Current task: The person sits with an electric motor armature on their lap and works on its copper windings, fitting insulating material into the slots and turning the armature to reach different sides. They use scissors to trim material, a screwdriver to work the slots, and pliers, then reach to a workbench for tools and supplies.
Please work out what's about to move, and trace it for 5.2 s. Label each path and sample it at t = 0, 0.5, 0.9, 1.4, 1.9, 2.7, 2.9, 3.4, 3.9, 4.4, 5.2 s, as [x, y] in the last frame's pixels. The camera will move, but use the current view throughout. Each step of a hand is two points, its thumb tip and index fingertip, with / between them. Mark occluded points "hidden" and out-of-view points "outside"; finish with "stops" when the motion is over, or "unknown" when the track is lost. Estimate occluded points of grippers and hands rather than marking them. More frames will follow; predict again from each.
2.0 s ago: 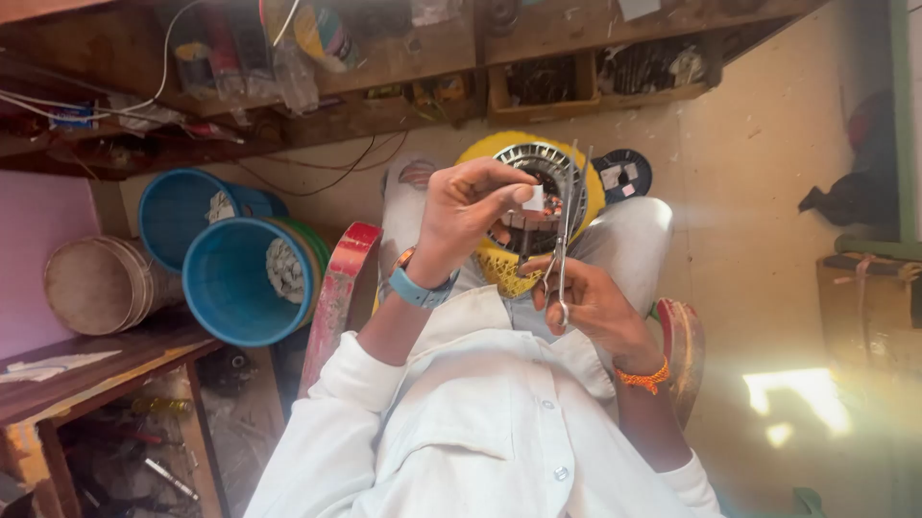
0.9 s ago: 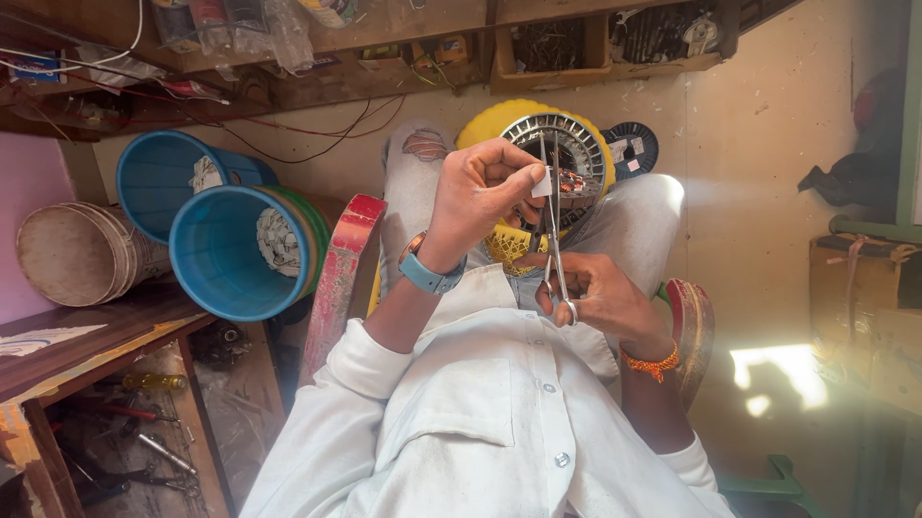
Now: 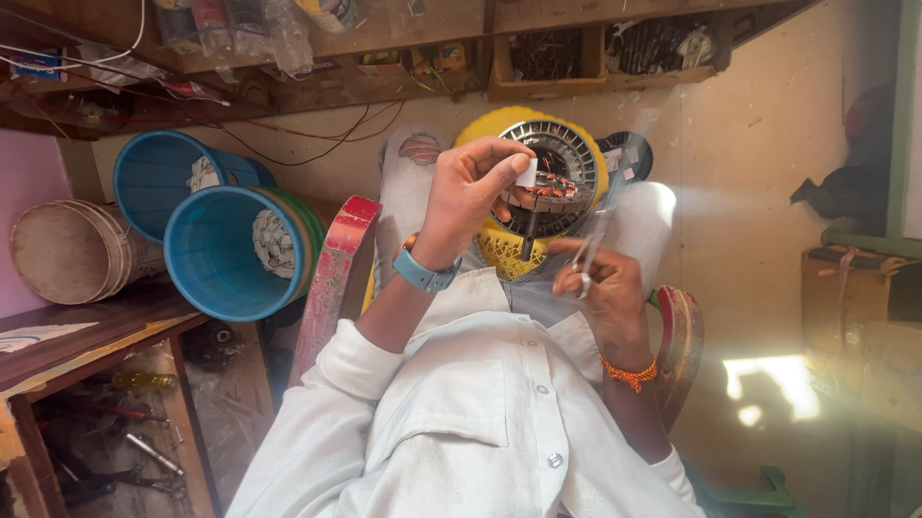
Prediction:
metal scissors: [599, 230] [584, 225] [579, 221] [595, 212] [581, 237] [557, 235] [556, 232] [550, 236] [624, 219] [572, 227] [553, 240]
small white insulation paper piece: [526, 173] hidden hidden hidden [535, 182] [544, 180] [541, 180] [535, 186] [528, 148] [545, 171] [544, 189]
left hand: [523, 163]/[531, 158] [533, 244]/[550, 198] [526, 238]/[529, 229] [547, 215]/[556, 202] [522, 179]/[530, 167] [540, 172]/[543, 171] [540, 170]/[542, 170] [534, 174]/[534, 179] [517, 152]/[520, 149] [528, 172]/[538, 159] [538, 182]/[543, 178]
right hand: [563, 274]/[554, 246] [545, 240]/[552, 213] [544, 246]/[554, 229] [542, 222]/[558, 210] [555, 267]/[553, 217] [547, 316]/[527, 268] [545, 317]/[528, 269] [536, 318]/[526, 271] [562, 288]/[563, 249] [537, 309]/[532, 253] [534, 323]/[526, 281]

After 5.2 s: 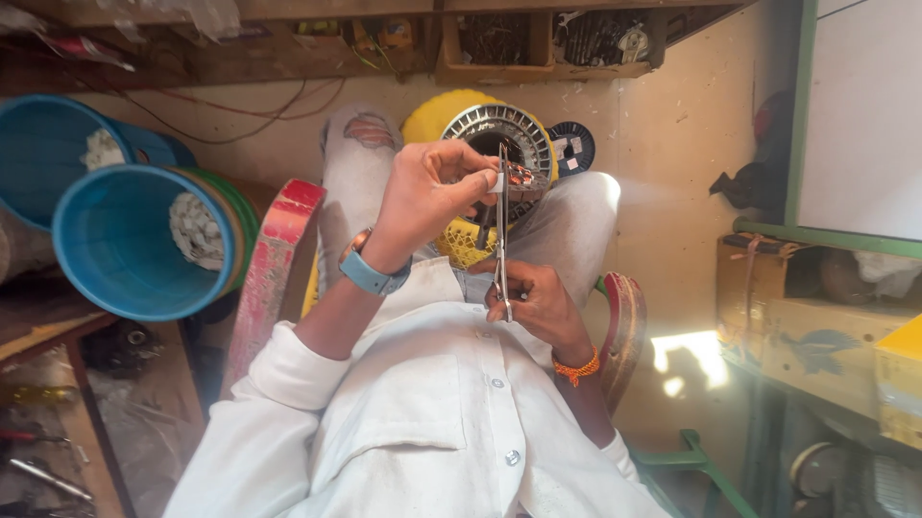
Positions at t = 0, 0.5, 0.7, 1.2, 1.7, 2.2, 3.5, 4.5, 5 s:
metal scissors: [503, 233] [513, 230] [513, 228] [766, 58] hidden hidden hidden hidden hidden
small white insulation paper piece: [496, 181] [507, 182] [504, 180] [452, 141] [378, 126] [503, 243] [494, 257] [456, 289] [428, 313]
left hand: [489, 174]/[494, 170] [500, 175]/[503, 177] [501, 170]/[504, 174] [441, 140]/[450, 137] [365, 129]/[375, 124] [488, 248]/[490, 243] [491, 271]/[489, 251] [448, 291]/[448, 284] [422, 309]/[421, 308]
right hand: [484, 318]/[475, 275] [488, 316]/[479, 272] [486, 309]/[484, 280] [689, 133]/[690, 103] outside [508, 254]/[513, 233] [497, 258]/[496, 253] [457, 293]/[466, 288] [435, 323]/[441, 318]

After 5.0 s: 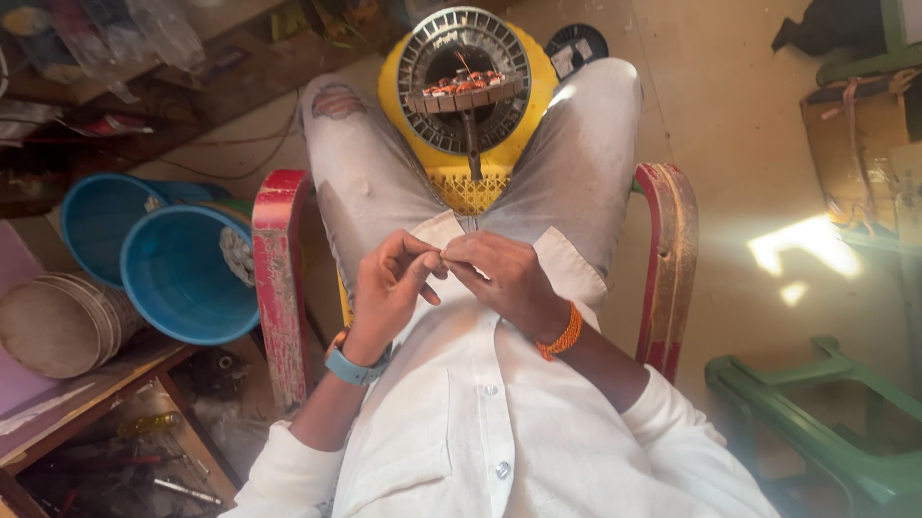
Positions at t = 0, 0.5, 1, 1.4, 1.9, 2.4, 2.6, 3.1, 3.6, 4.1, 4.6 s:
small white insulation paper piece: [441, 256] [438, 267] [449, 279] [458, 289] [466, 288] [527, 226] [549, 199] [499, 86] [501, 96] [498, 85] [514, 52]
motor armature with copper windings: [465, 92] [465, 92] [465, 92] [465, 92] [465, 92] [476, 92] [481, 71] [474, 49] [486, 56] [491, 53] [496, 47]
left hand: [435, 254]/[437, 255] [428, 265]/[431, 256] [449, 277]/[444, 272] [452, 301]/[449, 288] [460, 297]/[450, 290] [463, 151]/[466, 90] [475, 88]/[472, 36] [481, 72]/[477, 16] [483, 82]/outside [480, 69]/[483, 19] [492, 61]/[483, 37]
right hand: [447, 263]/[451, 255] [446, 262]/[447, 256] [456, 277]/[451, 265] [470, 278]/[474, 277] [480, 275]/[482, 275] [531, 230]/[533, 222] [553, 197]/[558, 185] [503, 85]/[506, 80] [504, 97]/[509, 90] [499, 83]/[507, 75] [516, 55]/[530, 41]

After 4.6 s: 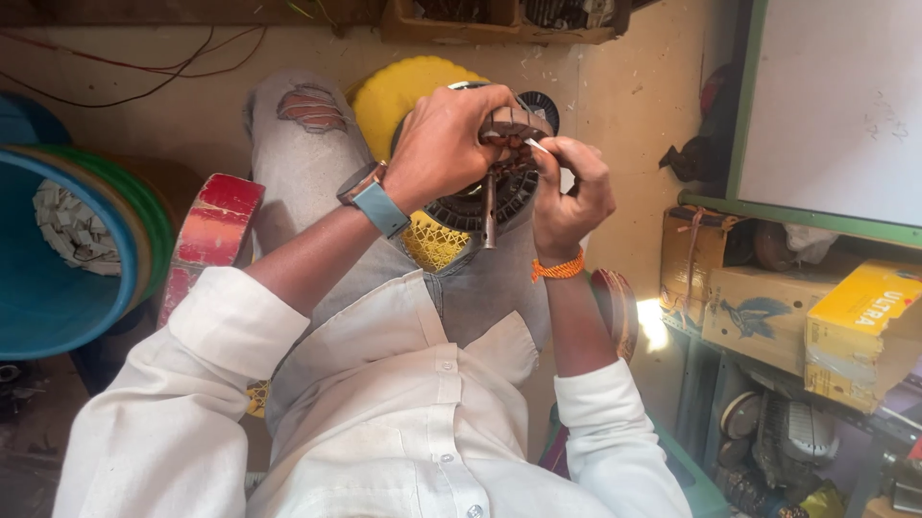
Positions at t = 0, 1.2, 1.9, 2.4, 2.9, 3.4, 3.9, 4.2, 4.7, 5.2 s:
small white insulation paper piece: [534, 145] [516, 152] [513, 170] [509, 166] hidden hidden hidden hidden hidden hidden
motor armature with copper windings: [511, 127] [507, 139] [494, 160] [491, 160] [480, 153] [484, 151] [480, 158] [479, 164] [489, 209] [486, 207]
left hand: [511, 145]/[510, 119] [491, 153]/[498, 132] [492, 175]/[503, 142] [495, 170]/[503, 143] [499, 165]/[502, 131] [491, 158]/[490, 138] [493, 165]/[489, 142] [489, 168]/[494, 142] [482, 201]/[514, 167] [468, 207]/[471, 165]
right hand: [534, 147]/[555, 144] [524, 155]/[531, 152] [515, 181]/[521, 177] [517, 180]/[516, 171] [521, 167]/[518, 159] [524, 167]/[522, 157] [523, 169]/[521, 162] [525, 164]/[519, 157] [504, 201]/[537, 179] [470, 206]/[503, 162]

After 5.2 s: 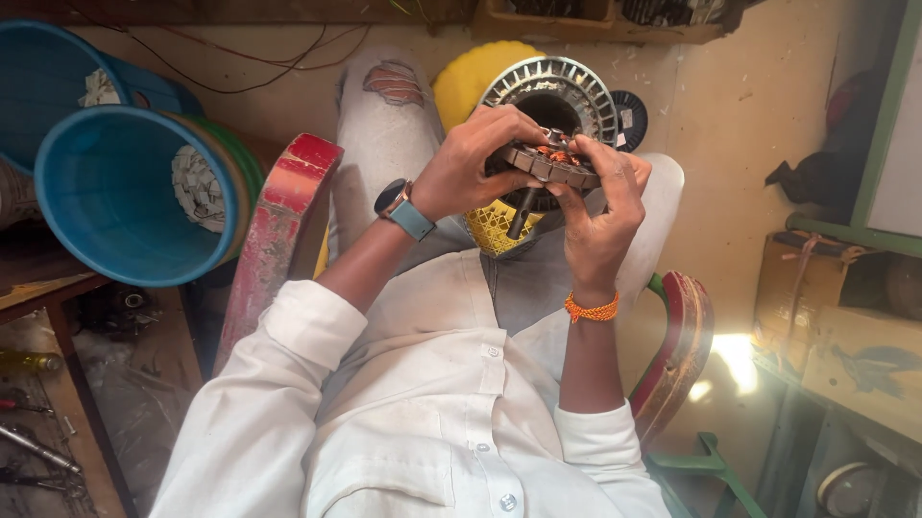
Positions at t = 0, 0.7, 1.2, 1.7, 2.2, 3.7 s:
motor armature with copper windings: [549, 161] [544, 163] [542, 164] [541, 164] [539, 164] [540, 144]
left hand: [537, 186]/[544, 139] [550, 197]/[543, 153] [539, 196]/[540, 159] [528, 205]/[540, 169] [527, 209]/[538, 170] [529, 187]/[554, 162]
right hand: [539, 181]/[579, 138] [550, 187]/[592, 142] [544, 196]/[587, 153] [546, 195]/[580, 168] [551, 191]/[575, 177] [557, 181]/[562, 159]

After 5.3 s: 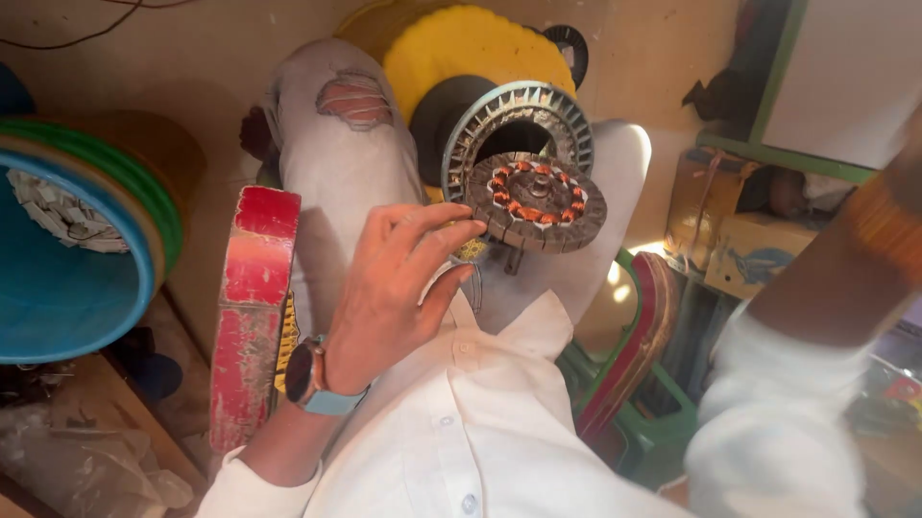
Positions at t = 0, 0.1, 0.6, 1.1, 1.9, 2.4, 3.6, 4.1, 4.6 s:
green-handled screwdriver: hidden [829, 185] [647, 280] [622, 272] [606, 283] [680, 266] [652, 254] [643, 276] [629, 282]
left hand: [462, 276]/[477, 225] [467, 272]/[481, 220] [527, 263]/[555, 208] [516, 247]/[559, 215] [523, 248]/[557, 215] [517, 246]/[544, 216] stops
right hand: [872, 4]/outside [853, 162]/[869, 119] [620, 283]/[655, 257] [579, 263]/[604, 241] [563, 270]/[592, 242] [664, 274]/[688, 239] [624, 259]/[653, 239] [607, 275]/[646, 258] [580, 266]/[612, 260]

